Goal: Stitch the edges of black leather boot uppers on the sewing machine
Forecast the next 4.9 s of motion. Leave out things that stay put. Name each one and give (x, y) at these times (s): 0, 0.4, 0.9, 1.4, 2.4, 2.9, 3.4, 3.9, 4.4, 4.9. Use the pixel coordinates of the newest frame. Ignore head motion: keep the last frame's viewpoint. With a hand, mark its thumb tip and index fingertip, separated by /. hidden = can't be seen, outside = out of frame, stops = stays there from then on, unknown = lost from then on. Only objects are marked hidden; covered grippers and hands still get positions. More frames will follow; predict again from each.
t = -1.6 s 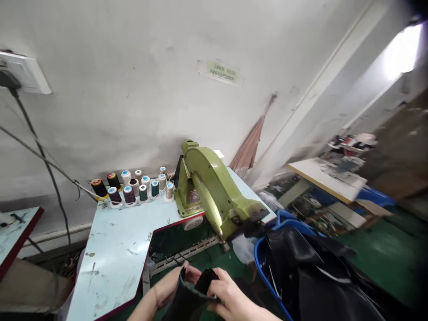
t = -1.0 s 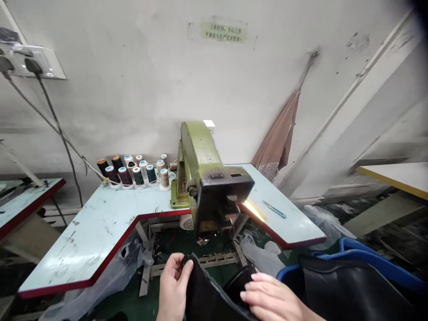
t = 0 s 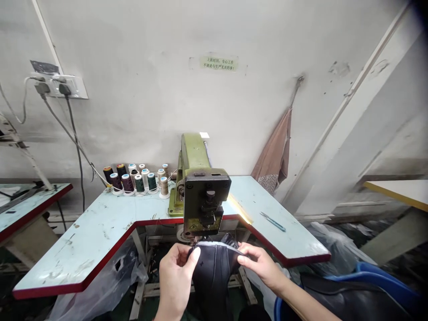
black leather boot upper: (214, 278) (209, 283) (201, 284) (195, 270) (210, 290) (215, 281) (223, 280) (206, 290) (181, 288) (175, 295)
left hand: (199, 246)/(193, 259) (189, 247)/(183, 256) (178, 245)/(171, 248) (176, 242)/(169, 244) (184, 245)/(176, 256) (186, 247)/(181, 252) (192, 247)/(189, 251) (176, 243)/(171, 248) (155, 236)/(152, 242) (190, 244)/(183, 248)
right hand: (236, 255)/(244, 264) (230, 250)/(237, 258) (221, 250)/(225, 253) (217, 244)/(218, 245) (212, 242)/(215, 247) (210, 239)/(213, 240) unknown

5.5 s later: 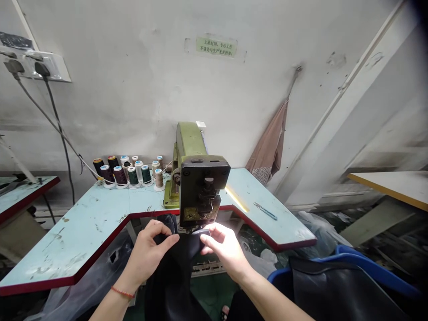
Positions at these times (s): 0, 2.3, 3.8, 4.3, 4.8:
black leather boot upper: (174, 281) (188, 279) hidden (60, 225) (60, 225)
black leather boot upper: (334, 287) (334, 287) (334, 287) (294, 319) hidden
right hand: (200, 236)/(202, 237) (149, 299)/(157, 291) (277, 234)/(281, 228) unknown

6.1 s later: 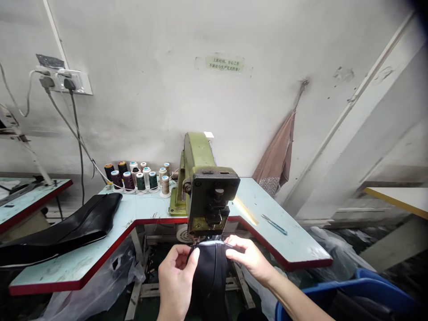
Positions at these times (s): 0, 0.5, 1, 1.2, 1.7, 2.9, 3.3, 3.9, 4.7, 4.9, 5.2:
black leather boot upper: (211, 281) (202, 280) (197, 280) (197, 282) (200, 278) (212, 292) (217, 289) (224, 285) (182, 289) (183, 298) (190, 295)
left hand: (199, 247)/(194, 254) (183, 244)/(177, 247) (188, 243)/(181, 237) (196, 246)/(192, 241) (194, 245)/(181, 249) (195, 244)/(188, 254) (194, 245)/(187, 254) (193, 247)/(188, 252) (174, 242)/(168, 244) (196, 249)/(189, 248) (191, 244)/(181, 251)
right hand: (224, 249)/(232, 256) (214, 250)/(222, 253) (209, 250)/(214, 256) (208, 250)/(213, 255) (206, 248)/(210, 250) (201, 247)/(211, 253) (200, 249)/(208, 250) (216, 245)/(224, 239) (202, 246)/(205, 249) (200, 245)/(201, 245) (205, 249)/(204, 247)

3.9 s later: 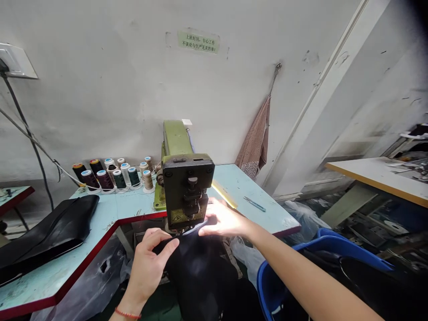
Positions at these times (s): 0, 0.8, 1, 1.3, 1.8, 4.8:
black leather boot upper: (201, 276) (165, 284) (170, 291) (171, 285) (167, 280) outside
left hand: (177, 239)/(172, 245) (156, 238)/(151, 241) (180, 240)/(173, 241) (175, 236)/(164, 245) (161, 237)/(153, 248) outside
right hand: (199, 233)/(207, 226) (186, 237)/(190, 239) (184, 236)/(185, 236) (189, 240)/(188, 237) (190, 237)/(195, 235) (18, 213)/(36, 198)

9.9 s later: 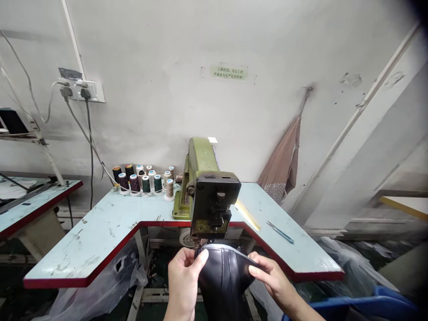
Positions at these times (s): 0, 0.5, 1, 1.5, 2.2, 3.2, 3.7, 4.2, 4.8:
black leather boot upper: (224, 284) (216, 284) (210, 284) (199, 283) (207, 288) (206, 284) (221, 281) (228, 293) (195, 290)
left hand: (207, 248)/(200, 261) (196, 249)/(189, 253) (186, 245)/(178, 245) (186, 242)/(178, 243) (201, 248)/(190, 255) (198, 249)/(189, 253) (196, 250)/(189, 255) (193, 249)/(188, 253) (164, 242)/(162, 248)
right hand: (248, 265)/(257, 275) (239, 259)/(247, 267) (230, 253)/(233, 256) (212, 251)/(212, 249) (211, 248)/(211, 251) (202, 249)/(209, 253) (206, 247)/(209, 245) (222, 250)/(227, 250) (210, 251)/(213, 248)

